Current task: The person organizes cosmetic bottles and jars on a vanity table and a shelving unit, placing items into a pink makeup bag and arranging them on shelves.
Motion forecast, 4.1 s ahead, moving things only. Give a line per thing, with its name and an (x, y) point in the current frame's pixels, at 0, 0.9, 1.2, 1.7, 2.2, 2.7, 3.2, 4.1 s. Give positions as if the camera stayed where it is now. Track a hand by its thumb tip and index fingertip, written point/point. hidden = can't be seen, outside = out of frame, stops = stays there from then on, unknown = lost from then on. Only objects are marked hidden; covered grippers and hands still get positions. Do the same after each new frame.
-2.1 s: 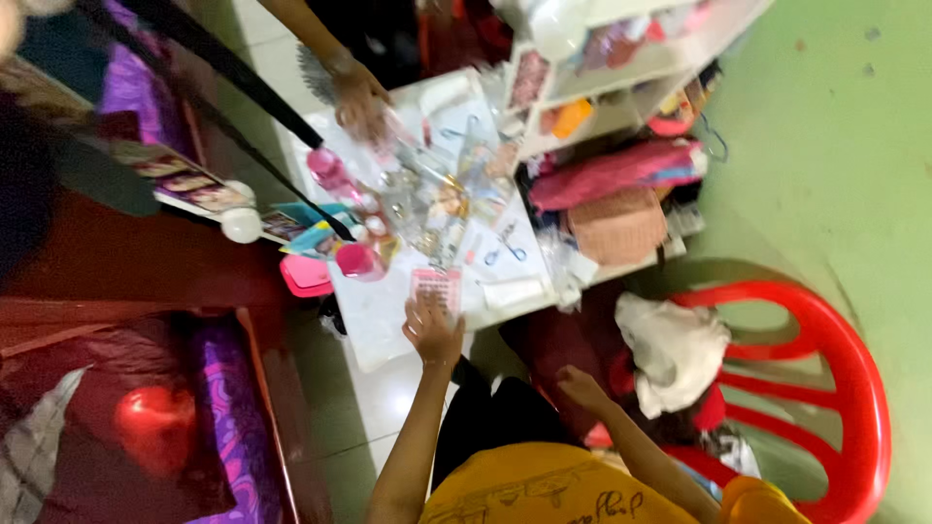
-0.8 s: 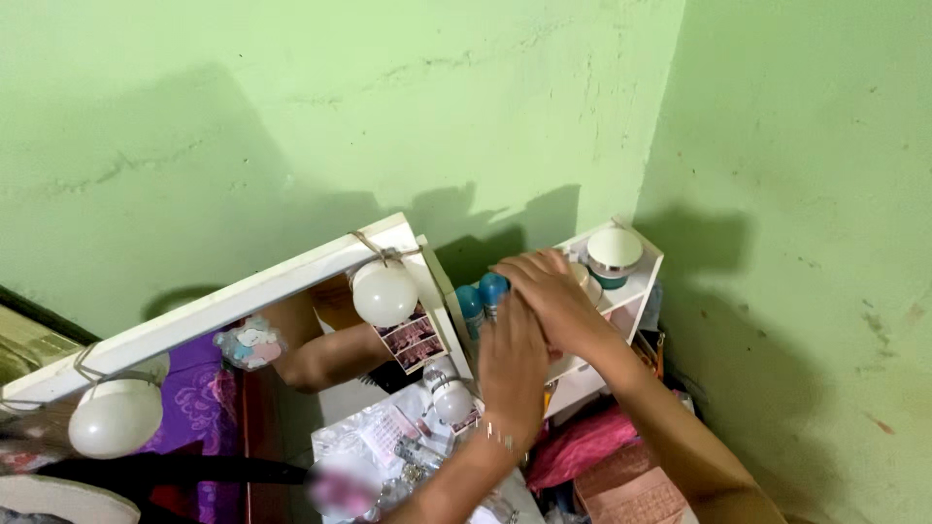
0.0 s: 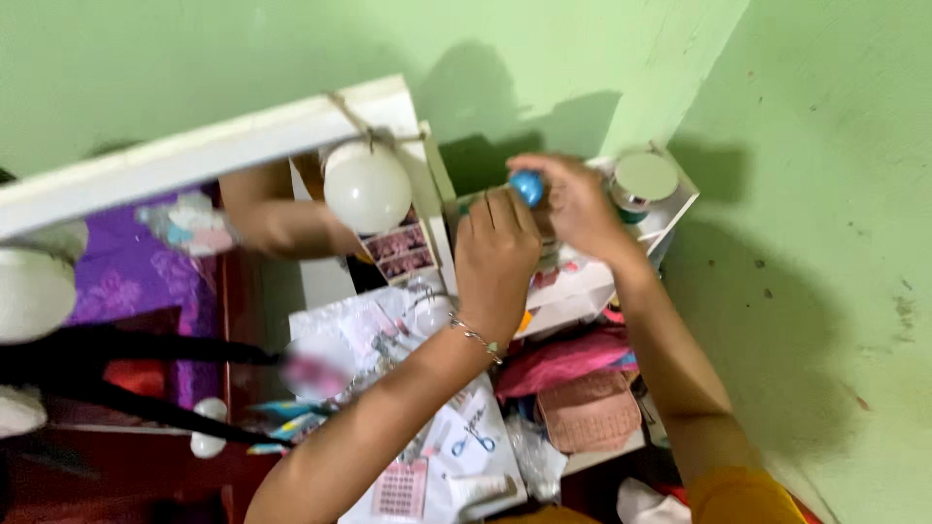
blue-capped roll-on bottle: hidden outside outside (405, 499) (402, 511) stops
blue-capped roll-on bottle: (526, 189) (473, 474) (436, 503) (417, 487) stops
clear perfume bottle with gold cap: (408, 452) (408, 452) (408, 452) (408, 452) (408, 452) (407, 439) (395, 426) (385, 469)
left hand: (504, 212)/(500, 199) outside outside/(409, 523) (415, 507)/(393, 488) (404, 455)/(392, 435) (399, 476)/(387, 453) (377, 478)/(377, 453) (391, 487)/(373, 454)
right hand: (521, 210)/(513, 163) (464, 496)/(457, 465) (434, 518)/(421, 495) (421, 500)/(398, 479) (441, 480)/(420, 461) (438, 465)/(431, 438) (391, 439)/(383, 412) (405, 433)/(388, 425)

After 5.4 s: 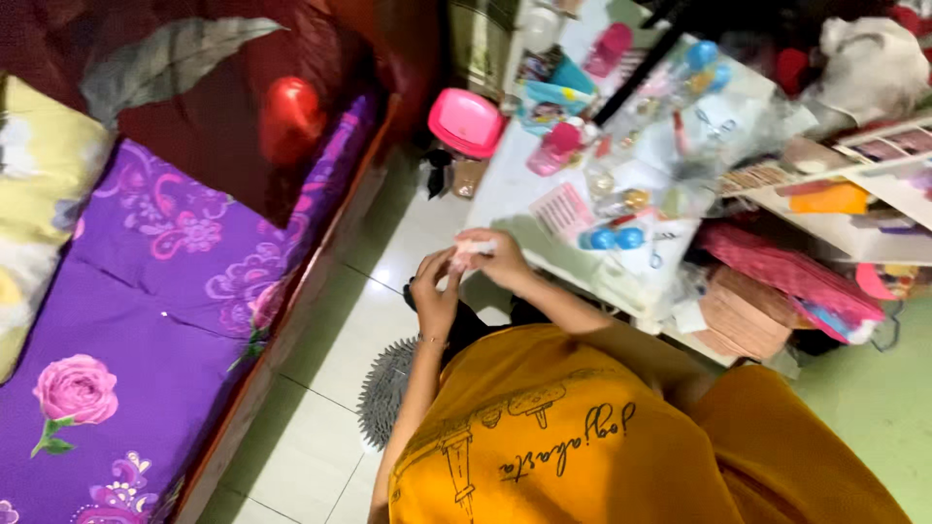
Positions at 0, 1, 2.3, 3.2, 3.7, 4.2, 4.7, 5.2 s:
white jar with dark band: outside outside outside outside outside outside outside (625, 319)
tan round jar: outside outside outside outside outside outside outside (686, 332)
left hand: (460, 266)/(456, 248) (423, 184)/(424, 170) (438, 191)/(444, 188) (518, 312)/(525, 309) outside outside outside (646, 344)/(640, 300)
right hand: (466, 253)/(458, 235) (414, 166)/(421, 158) (430, 166)/(424, 169) (550, 362)/(569, 341) (904, 337)/outside outside outside (672, 336)/(687, 321)

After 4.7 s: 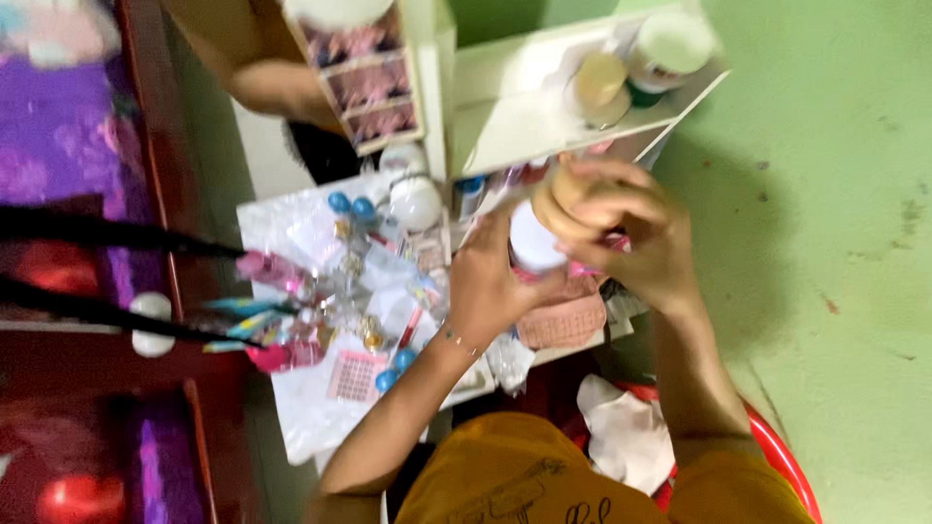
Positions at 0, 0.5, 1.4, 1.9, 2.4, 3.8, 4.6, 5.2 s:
white jar with dark band: (536, 239) (444, 414) (415, 400) (409, 388) stops
tan round jar: (571, 201) (500, 379) (470, 376) (466, 346) (457, 372) stops
small beige-lidded jar: (600, 82) hidden hidden hidden (635, 74) (449, 386) (348, 420) (344, 389)
flat white round jar: (594, 106) hidden hidden hidden (637, 106) (431, 390) (359, 411) (340, 394)
white-lidded cream jar: (671, 47) (671, 47) (671, 47) (671, 47) (671, 47) (646, 161) (465, 323) (454, 325)
green jar with pale blue lid: (650, 87) (650, 87) (650, 87) (650, 87) (650, 87) (594, 184) (474, 335) (468, 335)
left hand: (553, 261)/(509, 193) (462, 429)/(436, 396) (432, 412)/(402, 386) (437, 417)/(417, 393) (640, 169)/(648, 88) (477, 406)/(440, 369) (372, 419)/(336, 411) (369, 391)/(329, 382)
right hand: (558, 250)/(569, 209) (483, 398)/(484, 377) (448, 398)/(446, 384) (465, 376)/(490, 342) (653, 148)/(736, 122) (598, 196)/(673, 146) (454, 350)/(468, 316) (444, 348)/(463, 318)

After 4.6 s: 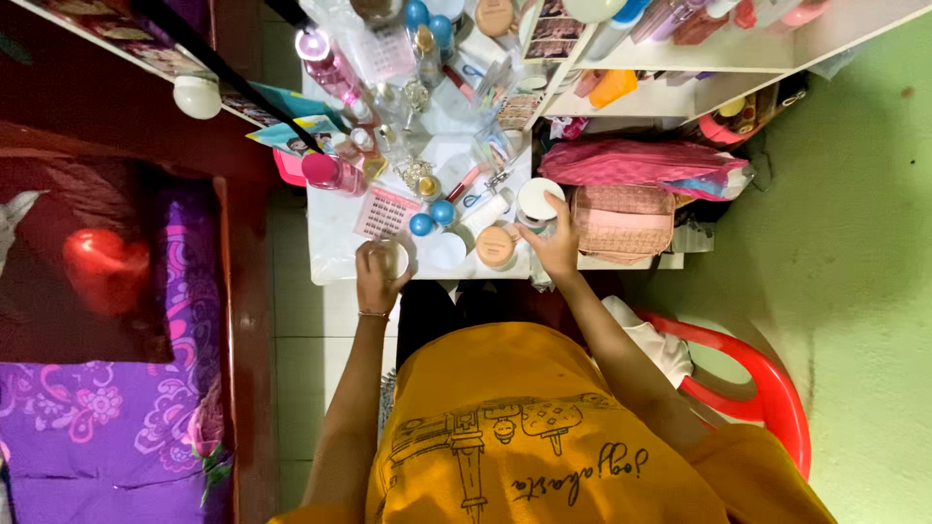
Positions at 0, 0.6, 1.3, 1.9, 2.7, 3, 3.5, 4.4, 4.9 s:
small beige-lidded jar: (387, 259) (392, 227) (386, 220) (386, 220) (386, 220) (386, 220) (386, 220) (386, 220) (379, 214)
flat white round jar: (399, 255) (386, 232) (391, 215) stops
white-lidded cream jar: (540, 201) (531, 199) (525, 209) (798, 38) outside stops
green jar with pale blue lid: (533, 220) (523, 218) (494, 220) (548, 242) (563, 171) (728, 71) outside outside outside
left hand: (411, 266)/(379, 246) (415, 238)/(380, 216) (444, 250)/(431, 214) (530, 247)/(555, 215) (567, 193)/(552, 139) (707, 99)/(702, 21) (878, 38)/outside (409, 250)/(355, 211) (392, 224)/(367, 198)
right hand: (517, 226)/(547, 194) (507, 220)/(539, 195) (489, 244)/(537, 204) (728, 78)/(826, 38) (737, 20)/outside (706, 155)/(794, 31) outside (487, 206)/(480, 180) (465, 224)/(463, 187)

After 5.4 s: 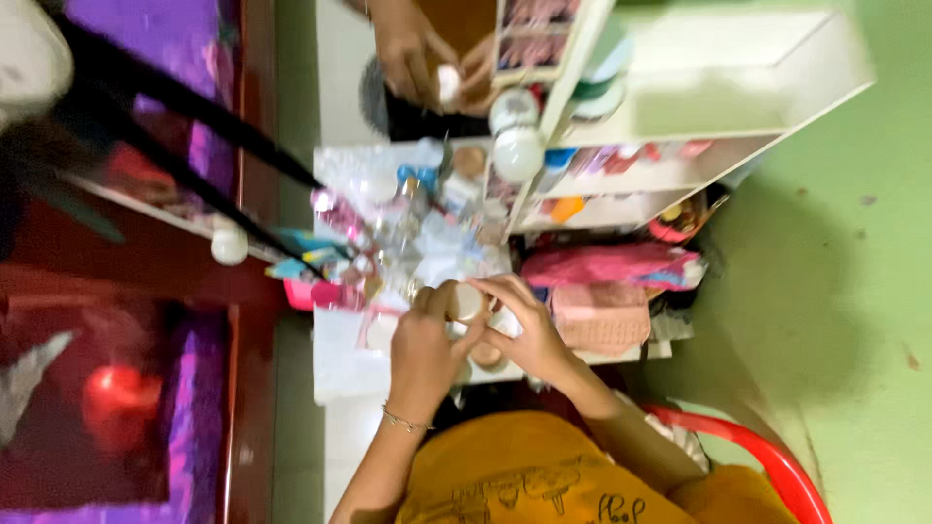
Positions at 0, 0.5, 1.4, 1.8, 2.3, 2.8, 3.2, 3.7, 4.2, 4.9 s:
blue-capped roll-on bottle: (415, 329) (415, 329) (415, 329) (415, 329) (418, 323) (421, 317) (397, 318) (567, 203) (706, 35) (688, 20)
clear perfume bottle with gold cap: (419, 299) (419, 299) (420, 300) (420, 301) (420, 281) (425, 284) (425, 270) stops
small beige-lidded jar: (465, 303) (662, 92) (620, 29) stops
left hand: (482, 315)/(459, 285) (658, 234)/(665, 154) (474, 312)/(463, 278) (415, 325)/(401, 301) (419, 299)/(411, 271) (430, 328)/(415, 302) (416, 325)/(395, 310) (550, 247)/(529, 198) (699, 164)/(710, 98) (650, 217)/(645, 157)
right hand: (476, 336)/(469, 284) (639, 121)/(703, 80) (587, 207)/(610, 193) (441, 314)/(431, 288) (421, 296)/(417, 273) (427, 299)/(423, 276) (440, 325)/(433, 280) (536, 239)/(557, 198) (670, 91)/(711, 43) (646, 128)/(667, 95)

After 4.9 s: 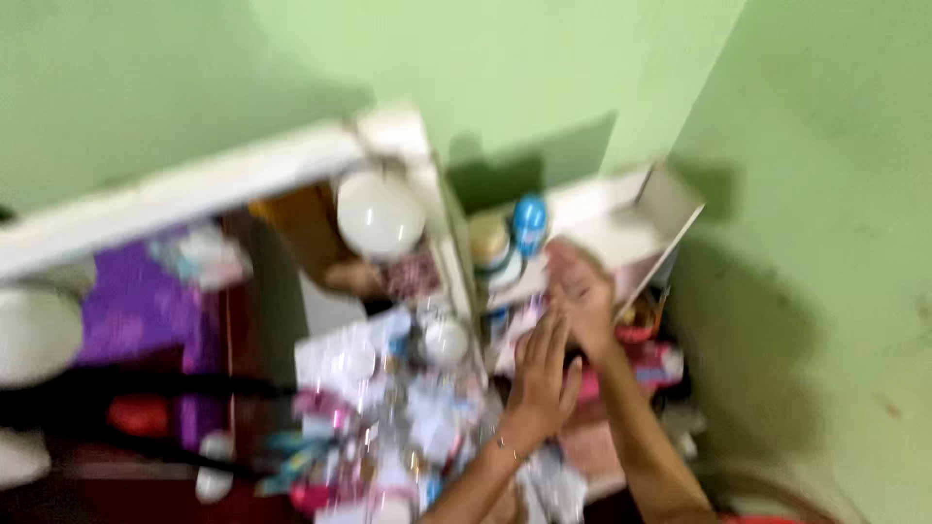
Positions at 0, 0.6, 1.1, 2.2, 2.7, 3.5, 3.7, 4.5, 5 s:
blue-capped roll-on bottle: (431, 488) (431, 488) (430, 453) (587, 182) stops
white jar with dark band: (453, 497) (453, 497) (453, 497) (453, 497) (453, 497) (455, 481) (438, 477) (627, 194) (627, 180)
left hand: (574, 357)/(552, 307) (405, 469)/(398, 445) (433, 482)/(419, 451) (582, 303)/(591, 264) (458, 402)/(451, 383) (466, 499)/(442, 463) (458, 491)/(428, 454) (674, 274)/(650, 221) (604, 450)/(612, 401)
right hand: (550, 275)/(556, 249) (466, 449)/(451, 424) (436, 468)/(429, 442) (584, 215)/(603, 183) (592, 286)/(628, 277) (461, 487)/(441, 462) (454, 510)/(435, 462) (651, 221)/(664, 182) (624, 285)/(676, 270)

